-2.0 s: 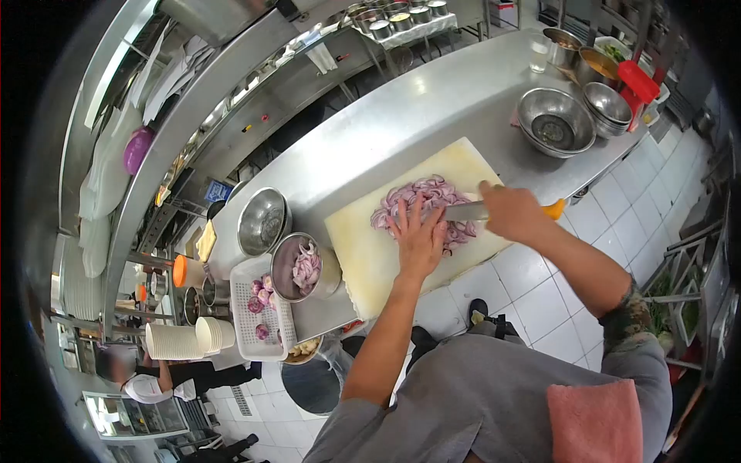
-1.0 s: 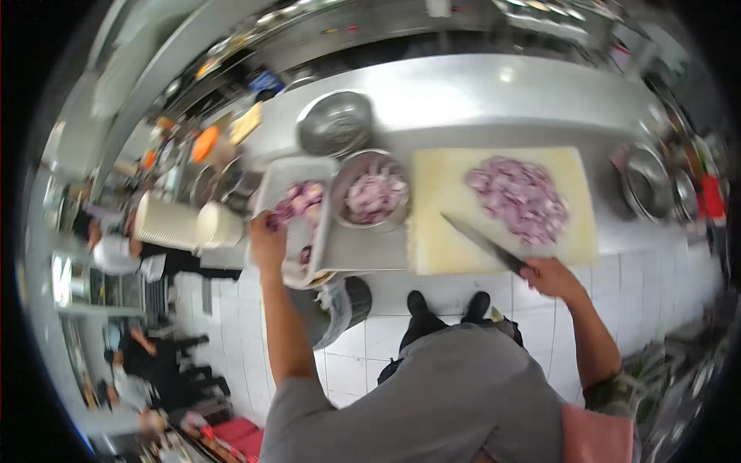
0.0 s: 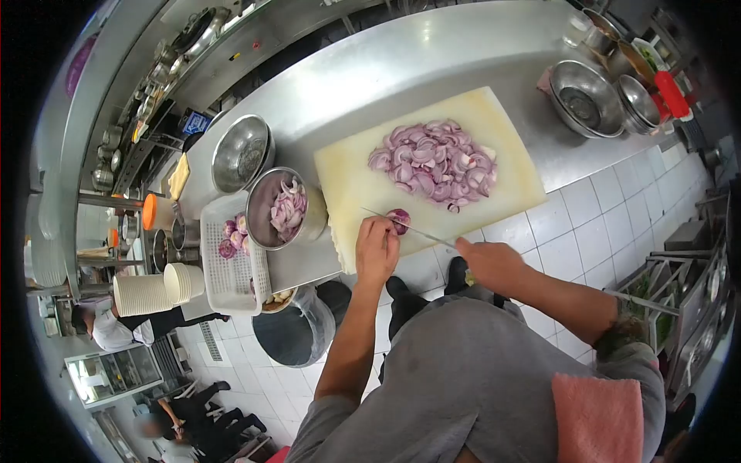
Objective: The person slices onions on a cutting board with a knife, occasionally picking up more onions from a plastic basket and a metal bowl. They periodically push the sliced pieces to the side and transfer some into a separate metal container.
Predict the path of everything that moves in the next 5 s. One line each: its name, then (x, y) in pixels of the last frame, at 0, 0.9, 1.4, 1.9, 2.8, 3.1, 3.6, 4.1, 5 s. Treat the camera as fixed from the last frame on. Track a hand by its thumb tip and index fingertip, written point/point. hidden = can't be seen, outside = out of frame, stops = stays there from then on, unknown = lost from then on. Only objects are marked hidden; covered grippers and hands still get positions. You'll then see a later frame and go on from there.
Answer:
kitchen knife with orange handle: (433, 237) (441, 236) (431, 231) (436, 216) (444, 233) (434, 229) (428, 228) (424, 227) (428, 232)
right hand: (472, 261)/(466, 250) (482, 263)/(475, 250) (472, 258)/(467, 245) (466, 235)/(463, 227) (491, 255)/(482, 243) (480, 250)/(471, 240) (468, 247)/(459, 236) (469, 245)/(457, 234) (475, 256)/(465, 244)

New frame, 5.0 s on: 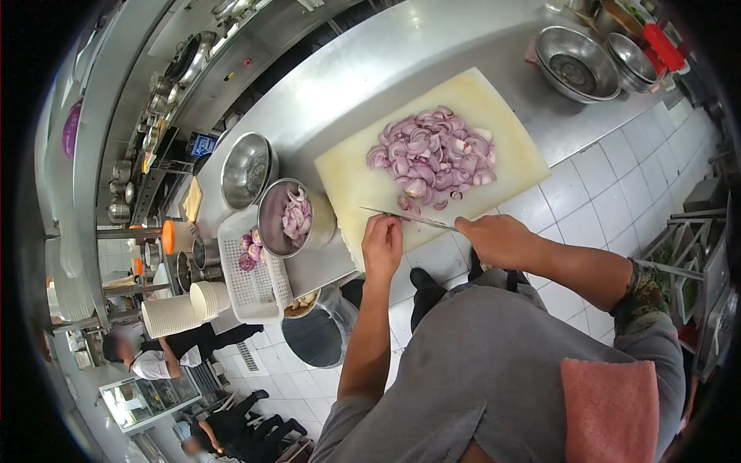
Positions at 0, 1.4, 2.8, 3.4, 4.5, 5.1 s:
kitchen knife with orange handle: (431, 222) (426, 239) (427, 223) (426, 222) (424, 218) (420, 217)
left hand: (397, 225)/(394, 220) (414, 187)/(417, 169) (396, 227)/(395, 223) stops
right hand: (480, 241)/(469, 230) (454, 251)/(443, 239) (467, 234)/(460, 226) (464, 236)/(457, 229) (471, 234)/(460, 224) (463, 230)/(454, 223)

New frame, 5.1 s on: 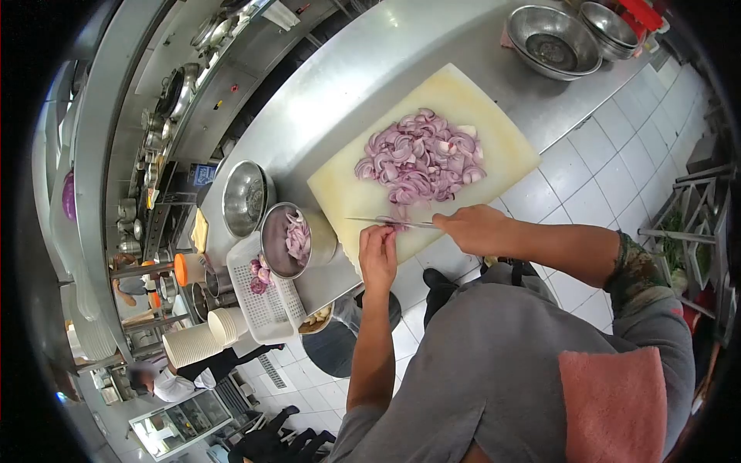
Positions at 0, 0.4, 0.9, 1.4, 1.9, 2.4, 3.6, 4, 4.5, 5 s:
kitchen knife with orange handle: (413, 225) (413, 225) (416, 229) (417, 230) (420, 230) (417, 219) (438, 181) (500, 145) (433, 240) (426, 205)
left hand: (391, 234)/(388, 230) (389, 234)/(387, 231) (388, 235)/(388, 232) (386, 236)/(386, 233) (387, 236)/(386, 232) (389, 235)/(388, 231) (440, 190)/(433, 171) (413, 189)/(399, 173) (278, 276)/(276, 280) (360, 255)/(342, 241)
right hand: (458, 232)/(448, 225) (460, 232)/(450, 228) (468, 239)/(456, 231) (469, 240)/(456, 230) (473, 242)/(461, 233) (459, 227)/(447, 220) (465, 172)/(458, 158) (555, 147)/(546, 126) (469, 246)/(476, 242) (458, 212)/(461, 204)

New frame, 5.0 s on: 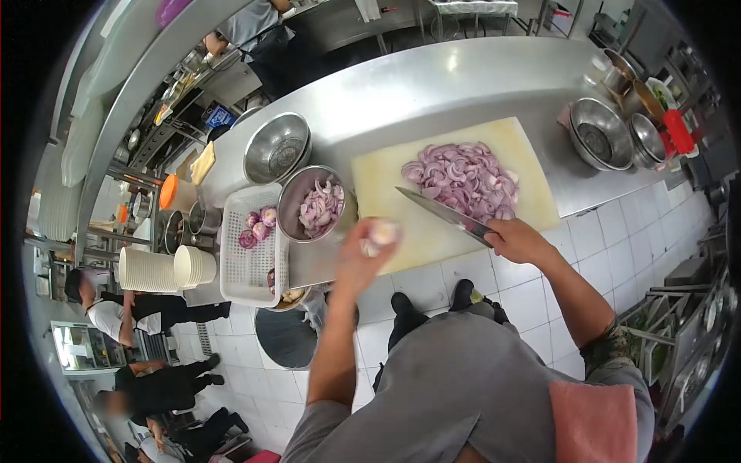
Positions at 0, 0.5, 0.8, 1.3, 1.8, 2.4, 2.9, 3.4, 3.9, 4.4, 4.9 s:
kitchen knife with orange handle: (461, 222) (466, 247) (460, 250) (446, 229) (451, 242) (455, 245) (446, 239) (452, 245) (445, 226) (457, 243) (440, 237)
pale peeled red onion: (381, 236) (423, 232) (421, 232) (420, 234) (424, 240) (424, 240) (423, 241) (423, 242) (414, 241) (422, 238) (422, 238)
left hand: (391, 243)/(376, 224) (419, 237)/(416, 230) (418, 237)/(414, 230) (417, 227)/(414, 218) (425, 244)/(423, 232) (423, 243)/(420, 235) (421, 244)/(417, 237) (422, 245)/(418, 239) (407, 241)/(399, 237) (420, 243)/(417, 233) (421, 240)/(417, 232)
right hand: (488, 238)/(490, 233) (509, 274)/(504, 261) (504, 280)/(496, 265) (484, 249)/(482, 242) (492, 269)/(486, 257) (493, 266)/(487, 258) (483, 262)/(475, 253) (494, 269)/(485, 260) (478, 248)/(472, 238) (499, 266)/(491, 255) (477, 256)/(468, 246)

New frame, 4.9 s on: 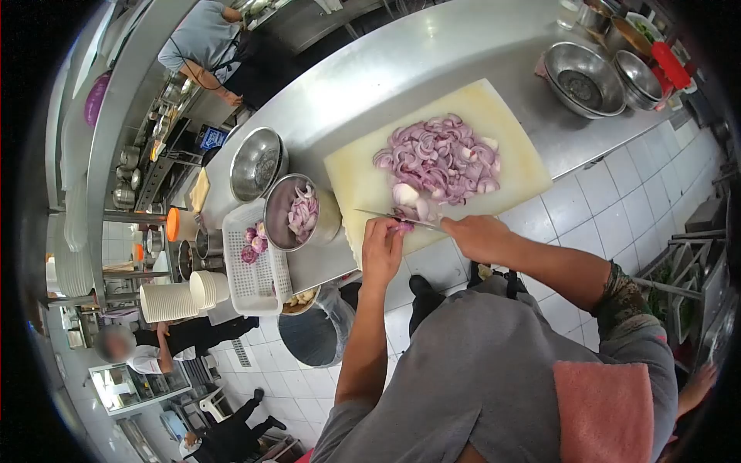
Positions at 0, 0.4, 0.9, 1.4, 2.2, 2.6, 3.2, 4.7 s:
pale peeled red onion: (401, 227) (400, 225) (395, 227) (393, 226) (389, 226) (398, 213) (410, 194) (400, 229)
left hand: (400, 229)/(395, 222) (399, 232)/(394, 226) (393, 231)/(392, 226) (392, 233)/(391, 229) (389, 232)/(388, 230) (387, 222)/(387, 217) (411, 199)/(399, 183) (399, 239)/(393, 225)
right hand: (462, 236)/(452, 227) (467, 238)/(455, 227) (474, 248)/(465, 239) (459, 246)/(451, 236) (470, 250)/(461, 240) (455, 236)/(446, 225) (451, 244)/(441, 236) (471, 241)/(460, 230)

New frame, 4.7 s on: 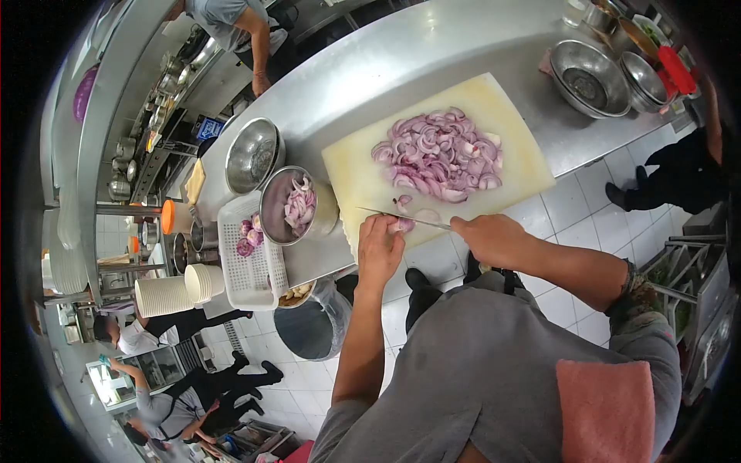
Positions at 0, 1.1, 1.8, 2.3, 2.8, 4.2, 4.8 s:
kitchen knife with orange handle: (426, 222) (424, 214) (415, 213) (423, 221) (415, 220) (405, 220) (411, 225)
right hand: (472, 239)/(461, 227) (475, 234)/(466, 224) (461, 230)/(452, 218) (469, 239)/(459, 228) (457, 236)/(448, 227) (450, 233)/(442, 222) (451, 240)/(445, 232)

